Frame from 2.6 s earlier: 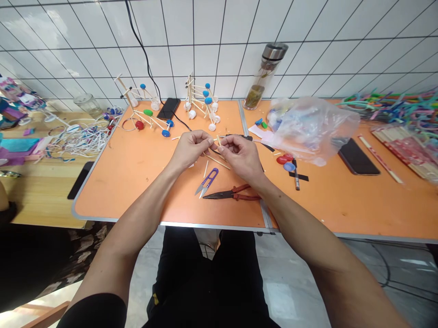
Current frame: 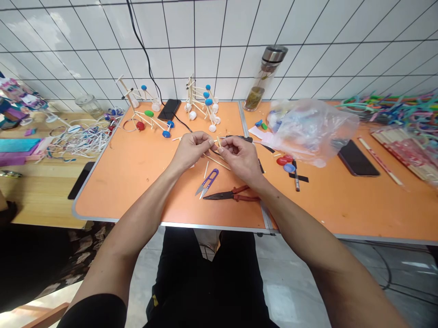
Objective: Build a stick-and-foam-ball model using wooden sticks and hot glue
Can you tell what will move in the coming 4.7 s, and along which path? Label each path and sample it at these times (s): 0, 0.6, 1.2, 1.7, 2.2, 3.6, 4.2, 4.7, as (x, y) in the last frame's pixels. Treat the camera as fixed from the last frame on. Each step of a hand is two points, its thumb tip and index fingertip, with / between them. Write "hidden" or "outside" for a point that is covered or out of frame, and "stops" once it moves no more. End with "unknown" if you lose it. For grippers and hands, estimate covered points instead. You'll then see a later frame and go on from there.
T-shaped wooden stick assembly: (218, 143) (217, 139) (227, 130) stops
short wooden stick: (206, 169) (206, 169) (206, 169) (207, 157) (207, 145) (212, 137) (209, 137) (214, 145)
left hand: (218, 142)/(214, 146) (215, 126)/(208, 136) (201, 138)/(197, 143) (203, 161)/(201, 163) (202, 149)/(203, 154) (212, 133)/(206, 137) (211, 133)/(205, 136) (219, 141)/(210, 143)
right hand: (213, 146)/(220, 150) (216, 145)/(222, 147) (224, 138)/(232, 140) (226, 138)/(231, 139) (226, 137)/(232, 138) (220, 139)/(228, 141) stops

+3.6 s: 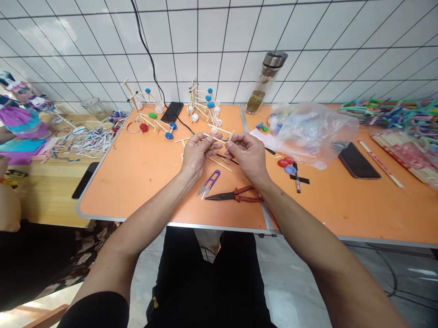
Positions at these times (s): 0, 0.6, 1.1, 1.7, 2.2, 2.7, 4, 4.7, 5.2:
left hand: (215, 135)/(209, 138) (214, 135)/(207, 137) (221, 142)/(212, 144) (218, 136)/(208, 140) stops

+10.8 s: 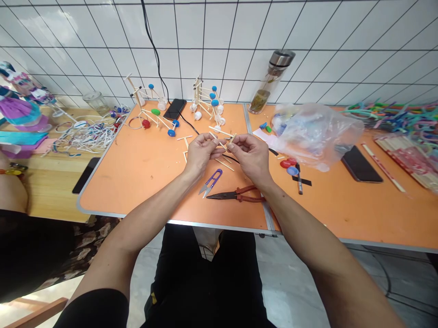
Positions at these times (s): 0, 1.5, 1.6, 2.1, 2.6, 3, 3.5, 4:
T-shaped wooden stick assembly: (227, 134) (229, 133) (229, 133) (228, 133) (232, 132) (228, 133) (223, 141) (221, 143)
short wooden stick: (218, 141) (218, 141) (218, 141) (218, 141) (212, 154) (208, 162) stops
left hand: (222, 137)/(215, 140) (222, 137)/(215, 140) (222, 137)/(215, 140) (220, 137)/(214, 140) (203, 159)/(208, 160) (202, 148)/(208, 136) (222, 144)/(219, 141) (215, 147)/(220, 143)

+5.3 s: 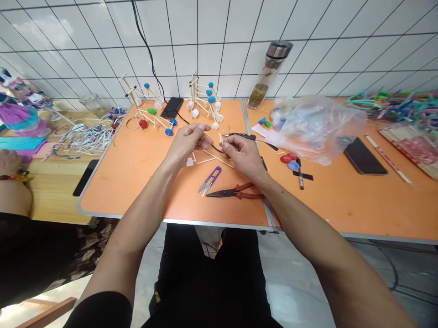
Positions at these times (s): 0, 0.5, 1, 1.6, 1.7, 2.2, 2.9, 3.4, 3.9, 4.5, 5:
T-shaped wooden stick assembly: (221, 138) (225, 136) (226, 135) (227, 133) (224, 132) (218, 130) (226, 133) (226, 132) (221, 131) (224, 134) (225, 134)
left hand: (213, 121)/(211, 131) (222, 138)/(218, 138) (227, 136)/(215, 141) (225, 133)/(215, 140) (223, 131)/(213, 139) (218, 130)/(208, 138) (221, 126)/(214, 142) (223, 133)/(215, 141) (217, 131)/(209, 139) (219, 134)/(212, 141) (221, 132)/(211, 143)
right hand: (220, 144)/(222, 148) (217, 144)/(218, 148) (213, 149)/(218, 150) (214, 147)/(218, 149) (215, 147)/(218, 149) (221, 140)/(219, 148) (213, 147)/(219, 151) (214, 146)/(219, 151) (219, 140)/(222, 146) (212, 148)/(218, 154) (212, 148)/(219, 155)

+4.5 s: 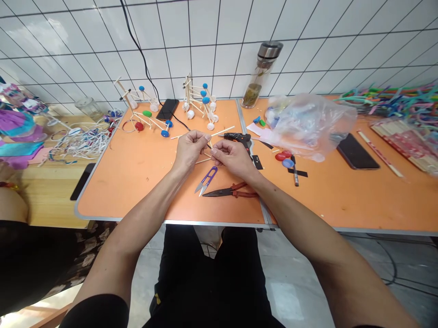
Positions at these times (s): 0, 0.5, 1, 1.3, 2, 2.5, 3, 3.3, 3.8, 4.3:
T-shaped wooden stick assembly: (218, 134) (219, 134) (222, 133) (222, 132) (212, 128) (210, 127) (205, 129) (207, 131) (217, 130) (194, 119)
left hand: (213, 134)/(206, 142) (215, 132)/(206, 143) (216, 129)/(209, 143) (210, 123)/(206, 139) (207, 127)/(201, 137) (205, 128)/(200, 138) (201, 128)/(197, 137) (205, 129)/(199, 138) (214, 127)/(203, 138) (193, 117)/(186, 130)
right hand: (206, 149)/(213, 154) (206, 148)/(214, 155) (206, 148)/(215, 154) (208, 147)/(215, 153) (213, 142)/(219, 149) (223, 145)/(221, 145) (229, 149)/(221, 148) (214, 149)/(211, 150) (210, 147)/(213, 150) (208, 157)/(206, 161)

